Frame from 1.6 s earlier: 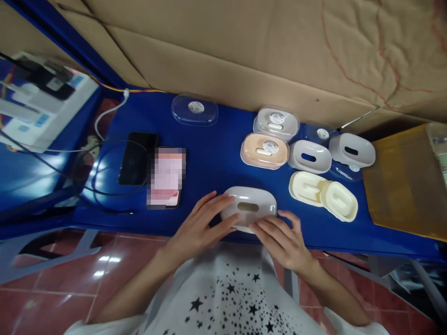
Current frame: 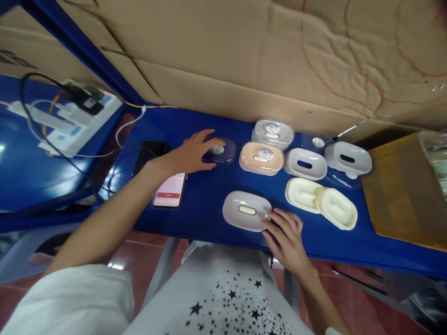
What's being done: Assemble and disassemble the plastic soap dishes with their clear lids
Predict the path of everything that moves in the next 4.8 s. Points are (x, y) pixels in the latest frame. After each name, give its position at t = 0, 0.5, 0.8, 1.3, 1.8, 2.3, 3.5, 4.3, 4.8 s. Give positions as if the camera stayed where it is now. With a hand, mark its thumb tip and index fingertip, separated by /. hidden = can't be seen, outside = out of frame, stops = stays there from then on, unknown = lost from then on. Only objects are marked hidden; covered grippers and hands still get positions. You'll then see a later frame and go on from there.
gray slotted soap tray: (247, 210) (248, 208) (249, 208) (249, 205) (224, 168) stops
clear lid with sticker: (218, 151) (249, 207) (250, 207) (249, 204) (225, 166) stops
gray slotted soap tray: (305, 164) (305, 164) (305, 164) (305, 164) (305, 164) (305, 164) (268, 204) stops
cream soap dish base: (303, 194) (303, 194) (303, 194) (303, 194) (282, 200) (274, 204) hidden hidden hidden
clear lid with sticker: (314, 144) (314, 144) (314, 144) (314, 144) (314, 144) (314, 144) (314, 144) (310, 148) (297, 194)
left hand: (213, 163)/(221, 143) (242, 229)/(249, 206) (243, 229)/(248, 208) (241, 222)/(248, 203) (254, 231)/(265, 224) (256, 231)/(264, 223) (251, 216)/(255, 206) (251, 218)/(253, 209) (251, 219)/(254, 202)
right hand: (267, 232)/(260, 222) (258, 234)/(257, 219) (261, 232)/(257, 219) (260, 228)/(256, 213) (267, 228)/(261, 212) (328, 213)/(339, 199) (275, 226)/(266, 213) (297, 166)/(300, 152) (290, 208)/(292, 185)

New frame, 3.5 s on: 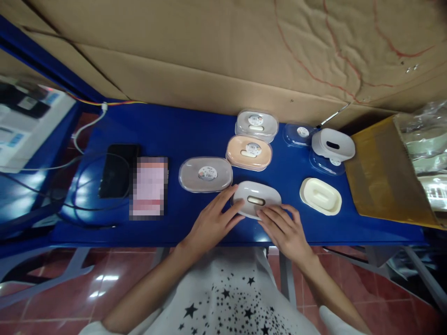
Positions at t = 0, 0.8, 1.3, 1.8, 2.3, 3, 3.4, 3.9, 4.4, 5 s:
gray slotted soap tray: (257, 200) (252, 203) (254, 201) (252, 204) (254, 199) (240, 186) stops
clear lid with sticker: (299, 135) (295, 137) (284, 186) (252, 200) (254, 197) (240, 183) stops
gray slotted soap tray: (333, 145) (333, 145) (333, 145) (333, 145) (333, 145) (333, 145) (330, 146) (295, 217) (280, 220) (277, 223)
cream soap dish base: (321, 196) (321, 196) (321, 196) (321, 196) (329, 204) (291, 206) (291, 206) (262, 208) hidden hidden
clear lid with sticker: (328, 165) (328, 165) (328, 165) (328, 165) (328, 165) (328, 165) (328, 165) (328, 165) (328, 165) (313, 186)
left hand: (241, 214)/(244, 203) (241, 216)/(242, 207) (241, 217)/(242, 200) (241, 219)/(240, 192) (239, 213)/(241, 197) (229, 204)/(230, 192) (271, 222)/(279, 213) (257, 227)/(263, 217) (253, 230)/(259, 219) (254, 235)/(259, 223)
right hand: (265, 221)/(255, 210) (284, 158)/(286, 142) (279, 202)/(280, 178) (258, 219)/(245, 205) (299, 195)/(298, 179) (322, 179)/(325, 165) (330, 160)/(330, 148) (288, 237)/(284, 229) (279, 238)/(272, 227) (308, 200)/(318, 179)

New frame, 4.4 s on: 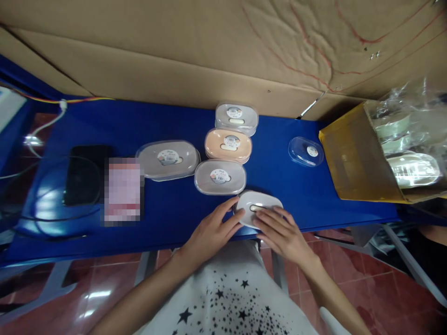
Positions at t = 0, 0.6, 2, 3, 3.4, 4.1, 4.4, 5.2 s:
clear lid with sticker: (168, 158) (168, 158) (168, 158) (162, 125) (161, 118) (168, 104) stops
clear lid with sticker: (230, 142) (230, 142) (230, 142) (228, 144) (267, 138) (291, 127) stops
clear lid with sticker: (235, 114) (235, 114) (235, 114) (235, 114) (235, 114) (238, 115) (235, 117) (142, 113)
clear lid with sticker: (220, 176) (220, 176) (227, 183) (261, 172) (282, 165) stops
gray slotted soap tray: (259, 209) (257, 212) (324, 148) stops
clear lid with sticker: (306, 152) (294, 175) (317, 145) (317, 145) (317, 145) (305, 146) (311, 148) (306, 124)
left hand: (239, 224)/(244, 212) (240, 229)/(244, 216) (219, 201)/(226, 186) (185, 146)/(183, 116) (186, 137)/(184, 114) (234, 130)/(239, 113) (234, 134)/(238, 114) (151, 120)/(137, 108)
right hand: (266, 229)/(256, 218) (292, 189)/(300, 168) (283, 176)/(293, 146) (236, 168)/(233, 138) (262, 150)/(263, 127) (297, 156)/(307, 127) (305, 157)/(317, 126) (253, 153)/(245, 141)

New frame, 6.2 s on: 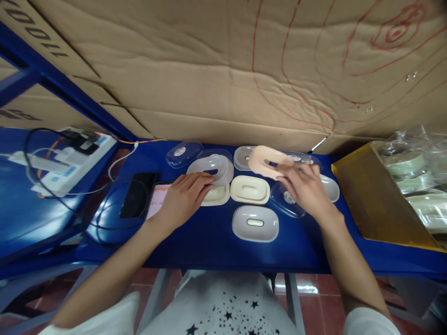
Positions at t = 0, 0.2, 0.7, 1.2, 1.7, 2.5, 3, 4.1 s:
gray slotted soap tray: (210, 171) (211, 166) (208, 163) stops
peach slotted soap tray: (271, 163) (290, 156) (294, 154) (294, 154) (294, 154) (294, 154) (300, 157) (295, 163)
gray slotted soap tray: (244, 158) (244, 158) (252, 159) (261, 163) (242, 164) stops
gray slotted soap tray: (255, 223) (255, 223) (255, 223) (255, 223) (256, 224) (236, 186) (229, 202) (214, 190)
cream soap dish base: hidden hidden hidden hidden hidden (253, 245) (254, 244) (246, 222)
gray slotted soap tray: (330, 189) (330, 189) (330, 189) (330, 189) (317, 183) (280, 175) (260, 166) (260, 166)
left hand: (212, 187)/(214, 182) (216, 180)/(216, 179) (189, 155)/(185, 149) (247, 231)/(251, 212) (261, 240)/(266, 238) (235, 209)/(249, 200) (256, 265)/(258, 246) (227, 214)/(231, 202)
right hand: (279, 178)/(276, 171) (291, 168)/(290, 162) (252, 168)/(246, 160) (261, 176)/(254, 166) (309, 199)/(312, 182) (285, 195)/(272, 185) (289, 171)/(289, 161) (243, 240)/(238, 226)

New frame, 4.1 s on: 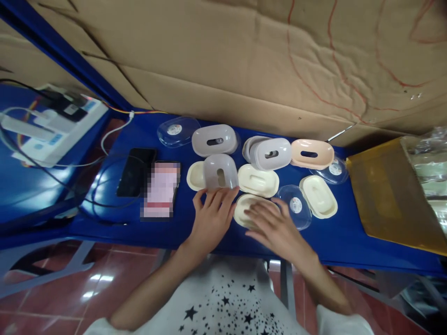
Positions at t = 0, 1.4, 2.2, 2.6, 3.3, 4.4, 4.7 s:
cream soap dish base: (258, 181) (258, 181) (271, 194) (265, 228) (264, 230) hidden hidden
gray slotted soap tray: (220, 174) (214, 175) (214, 175) (214, 175) (229, 173) (263, 227) (261, 221)
cream soap dish base: (253, 211) (237, 215) (227, 210) (215, 214) (210, 209) (203, 208) (203, 208)
left hand: (233, 201)/(239, 190) (237, 240)/(239, 230) (236, 227)/(242, 225) (254, 240)/(257, 238) (230, 233)/(236, 225) (245, 241)/(252, 240) (245, 238)/(253, 236)
right hand: (248, 228)/(245, 214) (270, 225)/(260, 213) (280, 219)/(269, 206) (285, 245)/(277, 233) (245, 190)/(238, 186) (272, 250)/(265, 248) (273, 246)/(264, 241)

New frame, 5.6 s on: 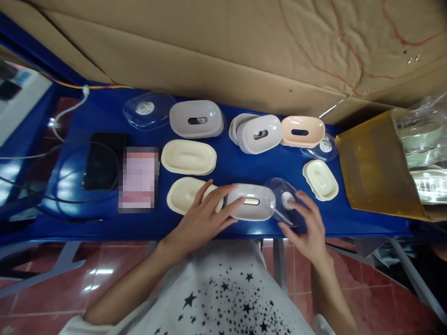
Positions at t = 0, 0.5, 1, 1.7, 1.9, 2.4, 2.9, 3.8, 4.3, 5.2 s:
peach slotted soap tray: (302, 131) (302, 131) (302, 131) (302, 131) (302, 131) (303, 130) (301, 143) (294, 152) (294, 152) (290, 153)
gray slotted soap tray: (251, 202) (248, 203) (248, 199) (256, 173) stops
cream soap dish base: (189, 196) (189, 196) (189, 196) (217, 204) (231, 207) (212, 200) (229, 209) (245, 210) (246, 210) (231, 208)
clear lid with sticker: (285, 201) (249, 200) (248, 196) (257, 171) stops
cream soap dish base: (321, 180) (321, 180) (321, 180) (320, 178) (318, 182) (313, 185) (313, 185) (313, 185) (307, 196) (290, 207)
left hand: (235, 215)/(243, 200) (236, 218)/(240, 191) (234, 214)/(237, 188) (224, 224)/(231, 211) (236, 226)/(244, 214) (208, 216)/(217, 202) (219, 222)/(230, 210) (229, 224)/(240, 216) (236, 223)/(239, 219) (215, 226)/(219, 223)
right hand: (281, 219)/(287, 202) (258, 222)/(251, 208) (256, 215)/(249, 201) (311, 195)/(315, 183) (308, 195)/(313, 181) (302, 149)/(300, 136) (304, 162)/(299, 152) (316, 154)/(326, 135) (305, 212)/(311, 194) (289, 166)/(289, 153)

